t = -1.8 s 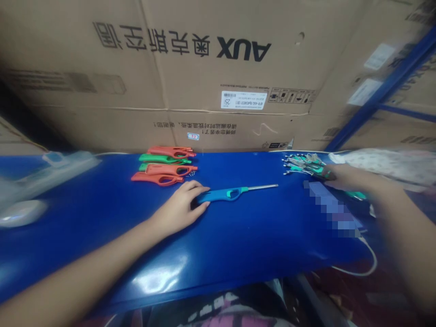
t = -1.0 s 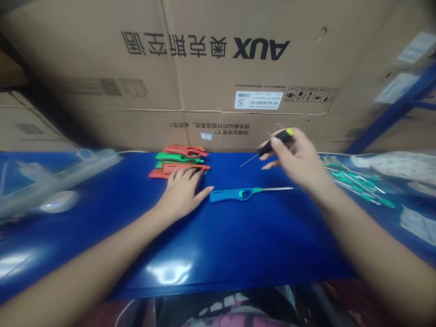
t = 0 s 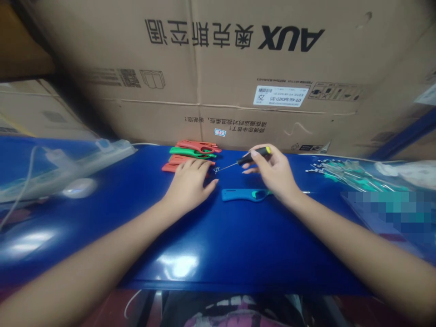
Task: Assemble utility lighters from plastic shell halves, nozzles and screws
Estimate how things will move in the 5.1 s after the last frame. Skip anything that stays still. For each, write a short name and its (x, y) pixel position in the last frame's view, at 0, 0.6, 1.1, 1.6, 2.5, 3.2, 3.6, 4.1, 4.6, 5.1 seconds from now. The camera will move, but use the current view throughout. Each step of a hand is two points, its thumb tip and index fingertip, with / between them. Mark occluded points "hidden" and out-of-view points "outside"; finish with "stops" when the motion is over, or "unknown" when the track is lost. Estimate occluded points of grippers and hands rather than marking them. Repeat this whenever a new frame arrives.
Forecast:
blue utility lighter: (251, 194) (251, 194) (251, 194) (251, 193) (249, 193) (255, 213) stops
black and yellow screwdriver: (247, 159) (270, 173) (273, 175) (275, 178) (273, 177) (272, 180) (270, 182) (267, 183) (261, 180) (262, 186)
small silver screw: (217, 170) (235, 188) (236, 193) (239, 201) (246, 205) (246, 206) (246, 207) hidden hidden hidden
left hand: (218, 179)/(214, 163) (237, 191)/(236, 190) (239, 197)/(241, 192) (240, 205)/(245, 193) (245, 218)/(246, 187) (247, 224)/(249, 204) (245, 223)/(249, 206) (244, 222)/(250, 207) (244, 223)/(250, 208) (246, 226)/(250, 210)
right hand: (251, 151)/(252, 152) (281, 163)/(279, 166) (284, 162)/(283, 167) (282, 166)/(282, 166) (267, 185)/(283, 151) (266, 186)/(283, 154) (263, 190)/(280, 158) (261, 196)/(274, 161) (262, 185)/(258, 156) (253, 188)/(246, 167)

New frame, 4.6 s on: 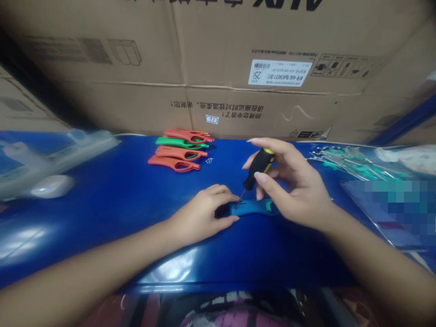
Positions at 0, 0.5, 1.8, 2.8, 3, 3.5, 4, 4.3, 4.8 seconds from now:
black and yellow screwdriver: (255, 173) (255, 181) (258, 184) (258, 180) (252, 182) (256, 181) (249, 180) (249, 178) (255, 179)
left hand: (238, 219)/(244, 202) (240, 221)/(244, 204) (240, 220)/(244, 204) (241, 221)/(253, 205) stops
right hand: (257, 178)/(251, 143) (245, 183)/(237, 158) (244, 195)/(240, 167) (248, 186)/(242, 161) (261, 174)/(236, 153) (251, 185)/(241, 161) (257, 175)/(237, 150) (260, 173)/(238, 147) (246, 189)/(240, 162)

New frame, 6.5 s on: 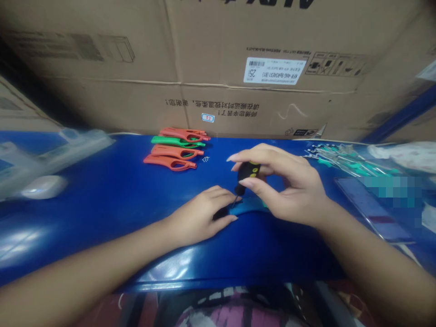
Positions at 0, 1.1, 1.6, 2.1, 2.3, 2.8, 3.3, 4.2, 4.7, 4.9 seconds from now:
blue utility lighter: (248, 205) (246, 206) (246, 205) (246, 204) (247, 206) (247, 206) (244, 208) (245, 208) (242, 213) (245, 211)
black and yellow screwdriver: (245, 178) (246, 182) (244, 183) (237, 183) (241, 182) (240, 183) (240, 185) (242, 186) (250, 193) (246, 184)
right hand: (244, 182)/(230, 162) (246, 186)/(235, 170) (246, 185)/(231, 166) (247, 185)/(223, 161) (248, 182)/(230, 165) (251, 182)/(226, 161) (243, 186)/(225, 177) (239, 193)/(224, 170) (230, 201)/(231, 179) (239, 192)/(227, 170)

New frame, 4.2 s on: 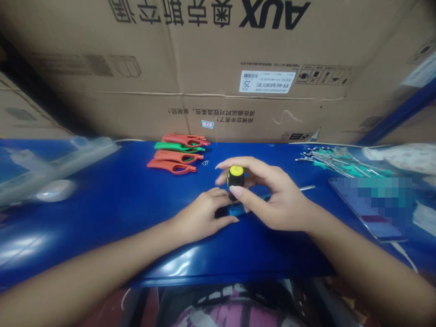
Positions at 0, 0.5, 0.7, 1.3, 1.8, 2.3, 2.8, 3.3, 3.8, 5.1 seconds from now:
blue utility lighter: (242, 208) (239, 213) (241, 210) (245, 201) (237, 189) (248, 151) (246, 143) (245, 142) (241, 143) (241, 143)
black and yellow screwdriver: (236, 185) (241, 192) (237, 184) (293, 162) (306, 174) (305, 172) (305, 170) (303, 170) (303, 165) (304, 159)
red plastic shell half: (178, 156) (178, 156) (178, 156) (178, 156) (178, 156) (178, 156) (178, 156) (178, 156) (178, 156) (188, 153)
left hand: (238, 219)/(242, 209) (238, 218)/(241, 208) (237, 219)/(242, 208) (234, 215)/(240, 196) (215, 196)/(224, 190) (232, 153)/(238, 150) (237, 148)/(236, 141) (235, 146)/(234, 140) (223, 146)/(223, 144) (194, 162)/(187, 166)
right hand: (233, 192)/(220, 172) (225, 200)/(226, 180) (233, 191)/(222, 172) (290, 166)/(282, 163) (311, 190)/(296, 182) (309, 186)/(298, 180) (310, 183)/(299, 177) (308, 181)/(298, 174) (307, 177)/(297, 167) (302, 172)/(302, 158)

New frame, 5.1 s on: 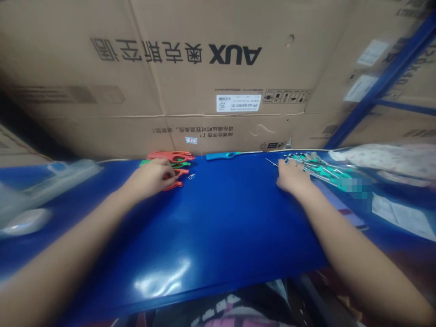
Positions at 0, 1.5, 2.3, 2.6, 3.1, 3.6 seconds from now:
black and yellow screwdriver: (278, 166) (280, 176) stops
red plastic shell half: (169, 172) (221, 207) (222, 189) (223, 223) (223, 217) (222, 214)
red plastic shell half: hidden (221, 213) (222, 200) stops
left hand: (179, 177)/(173, 182) (231, 217)/(234, 206) (208, 208)/(211, 190) (212, 209)/(213, 190) (213, 217)/(221, 208) (218, 219)/(222, 206)
right hand: (279, 178)/(279, 165) (241, 215)/(229, 208) (242, 187)/(248, 194) (242, 216)/(257, 213) (240, 211)/(238, 208) (240, 206)/(238, 206)

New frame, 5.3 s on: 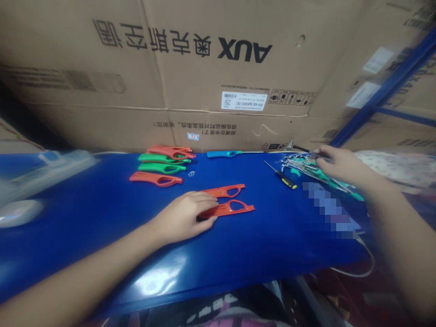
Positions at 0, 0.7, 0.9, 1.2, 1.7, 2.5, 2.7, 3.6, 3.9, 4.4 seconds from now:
black nozzle with white wires: (310, 153) (238, 177) (236, 181) (234, 181) (227, 189) (225, 192) (225, 192) (225, 194) stops
left hand: (216, 217)/(223, 212) (223, 208)/(216, 189) (225, 210)/(227, 196) (224, 210)/(224, 197) (210, 196)/(214, 194) (207, 193)/(210, 192) (207, 193)/(211, 191) (209, 194)/(213, 194) (212, 198)/(216, 198) (210, 198)/(214, 199)
right hand: (319, 159)/(313, 159) (239, 178)/(247, 188) (237, 184)/(241, 194) (239, 183)/(242, 191) (237, 192)/(237, 193) (235, 197)/(234, 197) (234, 196)/(234, 196) (234, 197)/(233, 195) (232, 195)/(237, 197) (232, 199)/(235, 197)

